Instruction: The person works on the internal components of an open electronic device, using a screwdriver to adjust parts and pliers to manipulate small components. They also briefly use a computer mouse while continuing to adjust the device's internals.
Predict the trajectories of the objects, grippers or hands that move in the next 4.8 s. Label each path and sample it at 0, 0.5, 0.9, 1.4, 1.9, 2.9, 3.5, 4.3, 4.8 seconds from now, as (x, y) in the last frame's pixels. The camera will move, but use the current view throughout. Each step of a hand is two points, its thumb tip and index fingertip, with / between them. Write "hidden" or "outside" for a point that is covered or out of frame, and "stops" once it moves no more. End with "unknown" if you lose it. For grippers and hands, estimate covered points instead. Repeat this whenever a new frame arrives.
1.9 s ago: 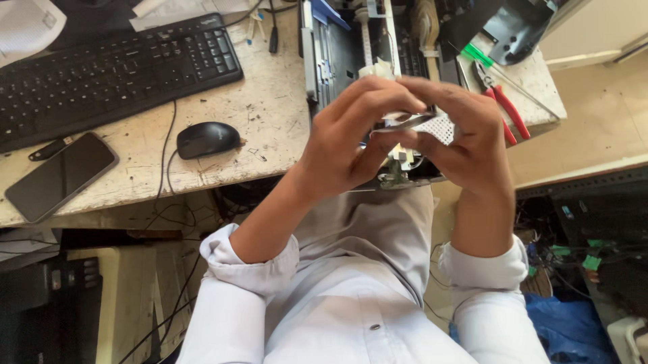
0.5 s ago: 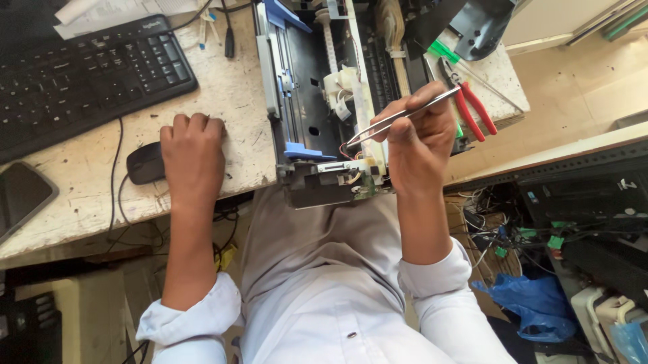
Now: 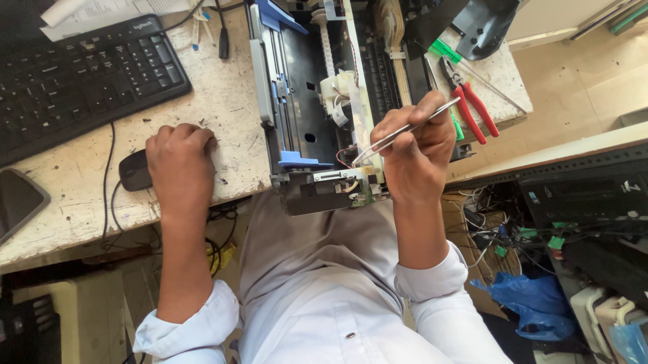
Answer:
metal tweezers: (407, 128) (408, 133) (406, 159) (411, 163) (412, 162) (413, 146) (426, 141) (418, 68) (426, 71)
tiny metal screw: hidden hidden (322, 170) (332, 172) (335, 174) (342, 170) (356, 164) (349, 103) (357, 108)
left hand: (205, 139)/(209, 135) (231, 127)/(225, 129) (321, 162)/(311, 159) (328, 168)/(319, 164) (331, 172)/(323, 165) (344, 172)/(330, 163) (329, 157)/(338, 141) (346, 113)/(347, 69) (328, 92)/(333, 92)
right hand: (406, 139)/(415, 121) (407, 144)/(422, 122) (397, 178)/(426, 150) (398, 179)/(431, 150) (400, 178)/(429, 151) (403, 162)/(429, 136) (413, 150)/(443, 133) (395, 81)/(427, 65) (404, 81)/(432, 64)

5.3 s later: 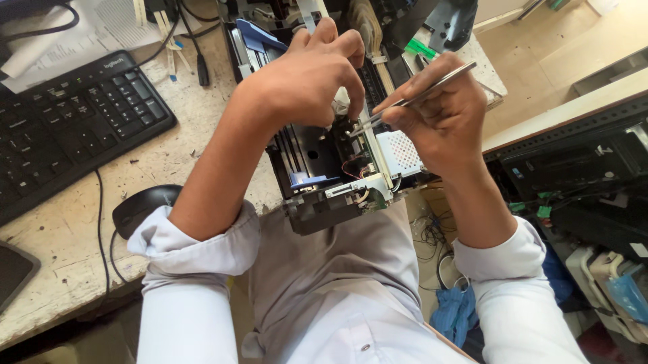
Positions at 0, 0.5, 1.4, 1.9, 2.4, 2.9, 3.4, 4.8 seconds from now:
metal tweezers: (412, 99) (371, 111) stops
left hand: (316, 117)/(349, 119) (316, 117)/(356, 114) (316, 105)/(361, 102) (314, 102)/(364, 97) (329, 111)/(363, 93) (335, 114)/(365, 91) stops
right hand: (385, 113)/(414, 93) (343, 122)/(358, 111) (348, 122)/(359, 113) (350, 125)/(358, 120) (348, 122)/(358, 119) (356, 123)/(364, 119) stops

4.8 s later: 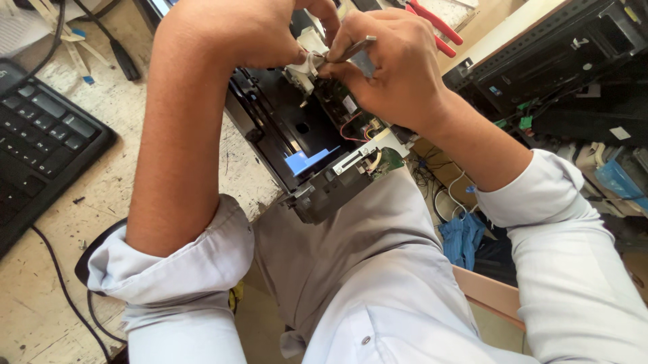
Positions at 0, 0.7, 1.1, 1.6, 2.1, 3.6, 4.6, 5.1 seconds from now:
metal tweezers: (349, 52) (348, 59) (349, 57) (351, 63) (354, 72) (359, 67) (362, 69) (348, 64)
left hand: (305, 64)/(328, 25) (308, 67)/(327, 28) (307, 67)/(327, 29) (308, 68)/(329, 33) (308, 69)/(331, 41) (306, 63)/(313, 32) (306, 60)/(285, 33) (303, 58)/(280, 35)
right hand: (330, 68)/(345, 59) (336, 73)/(345, 65) (339, 73)/(347, 66) (338, 79)/(347, 70) (339, 85)/(348, 82) (345, 81)/(345, 83) (349, 83)/(353, 82) (344, 74)/(346, 70)

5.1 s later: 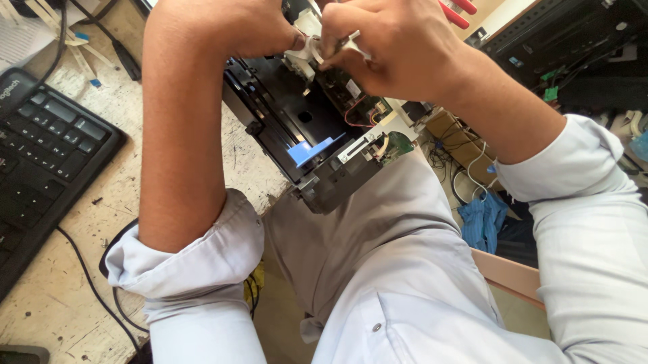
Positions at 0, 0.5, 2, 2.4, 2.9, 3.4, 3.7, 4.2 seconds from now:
metal tweezers: (340, 44) (350, 32) (349, 52) (347, 56) (347, 54) (344, 58) (347, 57) (363, 40)
left hand: (297, 43)/(273, 21) (309, 51)/(320, 17) (307, 52)/(323, 10) (307, 54)/(321, 10) (309, 53)/(321, 9) (307, 52)/(298, 12) (302, 49)/(288, 15) (306, 49)/(294, 18)
right hand: (337, 56)/(337, 52) (335, 54)/(344, 44) (338, 73)/(345, 67) (346, 72)/(346, 68) (345, 71)/(343, 67) (356, 68)/(346, 62) (354, 67)/(346, 64) (340, 60)/(348, 58)

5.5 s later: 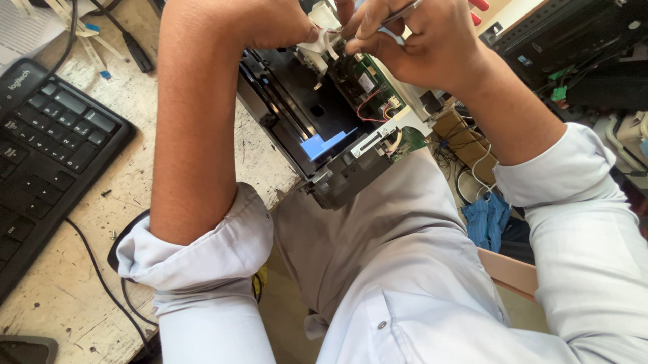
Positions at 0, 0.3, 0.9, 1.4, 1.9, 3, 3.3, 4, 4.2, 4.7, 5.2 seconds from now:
metal tweezers: (380, 22) (381, 22) (386, 18) (379, 21) (368, 16) (403, 10) (422, 27) outside outside outside outside
black computer mouse: (119, 242) (119, 242) (119, 242) (119, 242) (119, 242) (119, 242) (119, 242) (119, 242) (119, 242) (119, 242) (159, 265)
left hand: (314, 34)/(293, 14) (313, 34)/(292, 15) (308, 34)/(295, 13) (305, 34)/(293, 16) (295, 33)/(283, 24) (323, 63)/(337, 30) (337, 62)/(336, 25) (354, 30)/outside (341, 24)/outside outside outside
right hand: (355, 43)/(372, 34) (350, 45)/(369, 33) (353, 40)/(371, 34) (352, 39)/(371, 27) (354, 27)/(363, 22) (366, 30)/(387, 6) (391, 40)/(398, 25) outside outside (469, 215)/(456, 200) (213, 313)/(167, 307)

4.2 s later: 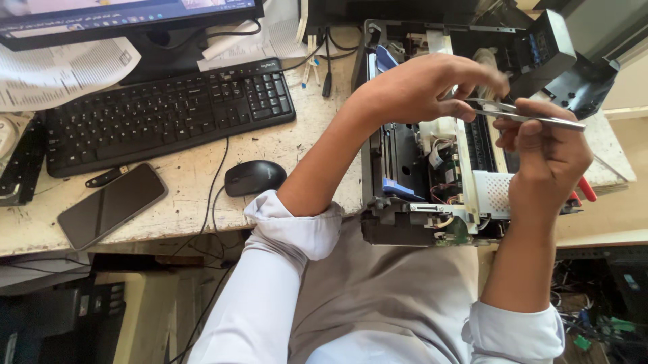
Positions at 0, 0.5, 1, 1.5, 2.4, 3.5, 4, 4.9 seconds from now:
metal tweezers: (522, 113) (521, 67) (520, 29) (500, 27) (513, 31) stops
left hand: (469, 121)/(498, 90) (476, 90)/(491, 75) (475, 70)/(477, 53) (469, 64)/(468, 47) (470, 67)/(472, 53) stops
right hand: (528, 119)/(522, 111) (477, 286)/(475, 275) (261, 230)/(249, 200) (263, 209)/(241, 184) (264, 204)/(245, 173) (263, 203)/(243, 170) (263, 203)/(240, 171) (261, 204)/(246, 172)

